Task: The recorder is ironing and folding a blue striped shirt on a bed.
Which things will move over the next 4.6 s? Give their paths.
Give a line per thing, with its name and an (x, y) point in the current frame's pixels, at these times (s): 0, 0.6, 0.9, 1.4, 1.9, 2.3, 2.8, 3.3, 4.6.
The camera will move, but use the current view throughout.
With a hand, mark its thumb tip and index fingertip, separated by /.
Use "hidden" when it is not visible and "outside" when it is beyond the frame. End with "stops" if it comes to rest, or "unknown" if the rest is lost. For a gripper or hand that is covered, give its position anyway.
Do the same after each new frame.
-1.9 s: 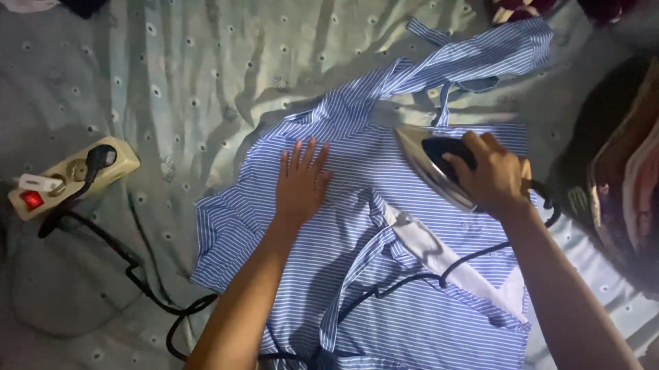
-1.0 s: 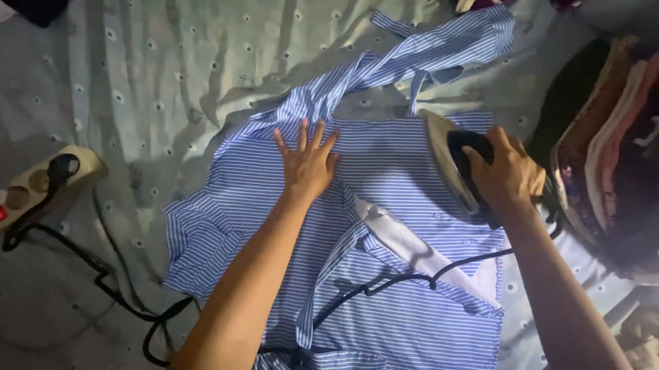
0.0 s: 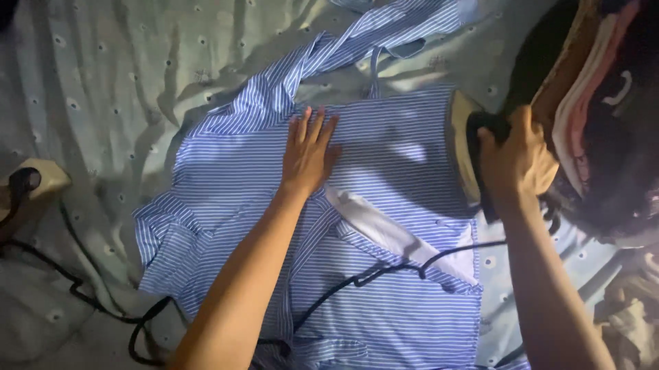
clothes iron: (481, 152) (435, 216) (450, 227) (533, 258) (608, 225) (606, 224) (606, 233) stops
blue striped shirt: (321, 214) (321, 214) (321, 214) (321, 214) (321, 214) (321, 214) (321, 214) (332, 217) (349, 260)
left hand: (341, 149)/(337, 117) (330, 165)/(310, 133) (339, 184)/(308, 133) (339, 170)/(314, 132) (410, 176)/(396, 136) (421, 189)/(410, 152) (406, 222)/(414, 193) (384, 239)/(395, 225) outside/(299, 334)
right hand: (480, 136)/(512, 123) (436, 221)/(449, 204) (459, 231)/(475, 217) (538, 259)/(576, 263) (633, 256)/outside (616, 254)/(658, 264) (502, 259)/(553, 256) (445, 277)/(451, 258) outside/(394, 368)

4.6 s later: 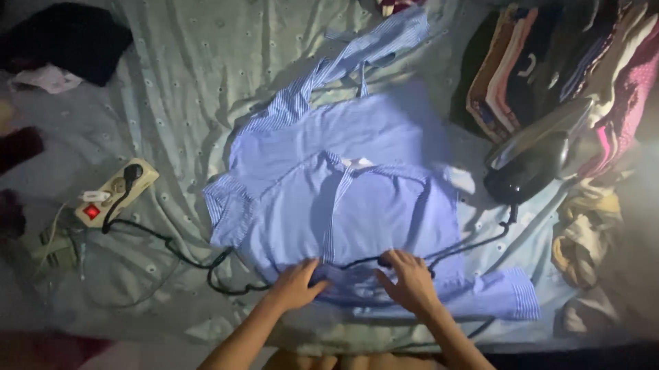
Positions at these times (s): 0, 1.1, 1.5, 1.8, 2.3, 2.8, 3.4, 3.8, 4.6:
blue striped shirt: (340, 195) (340, 195) (349, 192) (343, 190) (341, 181) (332, 171) (331, 166) (352, 152) (364, 210)
left hand: (326, 282)/(317, 260) (325, 328)/(325, 318) (318, 310)/(310, 269) (305, 285)/(302, 270) (280, 255)/(275, 240) (270, 245)/(267, 235) (243, 223)/(235, 207) (220, 160)/(230, 142) (35, 252)/(93, 239)
right hand: (376, 270)/(382, 260) (420, 319)/(424, 295) (424, 297)/(427, 264) (421, 267)/(423, 258) (401, 235)/(398, 220) (376, 218)/(374, 191) (409, 195)/(414, 173) (483, 171)/(487, 122) (616, 189)/(606, 149)

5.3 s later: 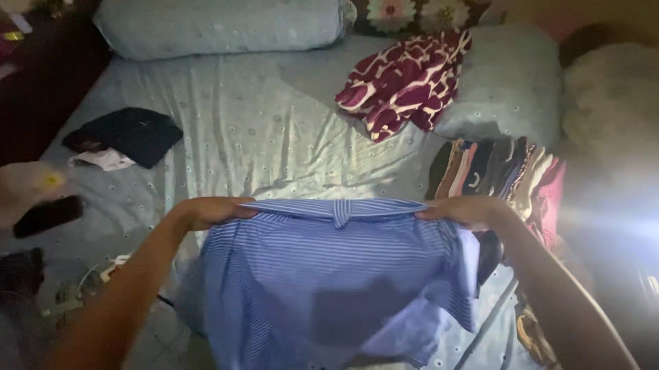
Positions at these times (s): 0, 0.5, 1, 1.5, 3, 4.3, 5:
blue striped shirt: (335, 277) (330, 273) (334, 265) (335, 261) (344, 240) (347, 242) (347, 247)
left hand: (257, 211)/(259, 207) (270, 198)/(260, 194) (281, 184)/(274, 175) (311, 203)/(304, 181) (338, 255)/(333, 235) (300, 296)/(299, 288) (301, 294)/(300, 283)
right hand: (419, 214)/(412, 214) (390, 186)/(393, 176) (382, 166)/(389, 137) (393, 207)/(408, 206) (366, 259)/(373, 245) (305, 316)/(313, 318) (310, 321)/(313, 318)

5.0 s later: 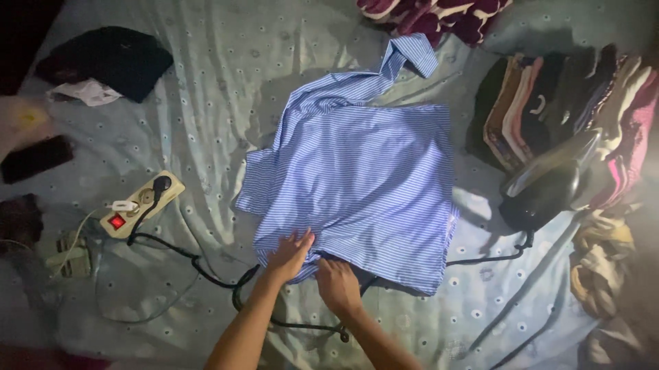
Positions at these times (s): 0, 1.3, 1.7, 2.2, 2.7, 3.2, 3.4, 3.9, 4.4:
blue striped shirt: (355, 190) (346, 195) (349, 192) (349, 192) (349, 192) (349, 192) (345, 193) (349, 189) (340, 197)
left hand: (308, 242)/(306, 228) (306, 264)/(293, 237) (305, 275)/(289, 241) (399, 293)/(417, 261) (437, 279)/(444, 254) (446, 292)/(453, 276) (452, 294)/(456, 273) (453, 273)/(455, 256) (417, 132)/(417, 106)

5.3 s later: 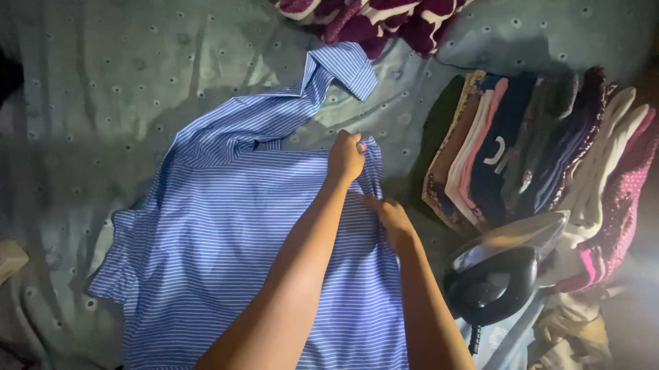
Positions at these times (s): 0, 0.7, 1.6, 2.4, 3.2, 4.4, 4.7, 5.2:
blue striped shirt: (257, 257) (246, 251) (261, 251) (261, 251) (274, 252) (282, 256) stops
left hand: (363, 146)/(360, 136) (375, 142)/(368, 129) (265, 172)/(250, 154) (224, 182)/(198, 158) (361, 360)/(352, 307) (293, 318)/(279, 288) (271, 328)/(237, 283) (276, 323)/(265, 286)
right hand: (367, 198)/(362, 201) (379, 231)/(386, 234) (329, 204)/(348, 176) (354, 183)/(371, 160) (434, 280)/(441, 265) (342, 307)/(361, 283) (333, 304)/(356, 274) (278, 310)/(285, 275)

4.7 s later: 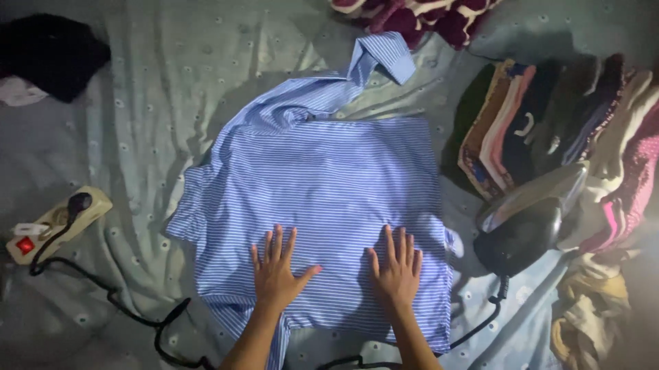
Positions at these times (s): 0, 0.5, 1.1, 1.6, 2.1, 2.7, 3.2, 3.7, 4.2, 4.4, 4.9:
clothes iron: (523, 226) (523, 226) (523, 226) (523, 226) (523, 226) (523, 226) (523, 226) (523, 226) (539, 235) (549, 248) (378, 285)
left hand: (318, 266)/(293, 228) (322, 263)/(315, 232) (217, 203)/(195, 189) (236, 162)/(220, 144) (240, 156)/(228, 134) (253, 154)/(233, 132) (236, 202)/(209, 189) (323, 251)/(304, 222) (315, 276)/(300, 245) (302, 279)/(285, 247) (277, 298)/(255, 258)
right hand: (370, 250)/(390, 226) (325, 251)/(332, 224) (301, 233)/(313, 208) (304, 230)/(315, 207) (322, 191)/(337, 176) (363, 160)/(382, 147) (375, 234)/(395, 218) (488, 238)/(537, 254) (548, 257)/(570, 260) (556, 260)/(592, 259) (372, 296)/(382, 269)

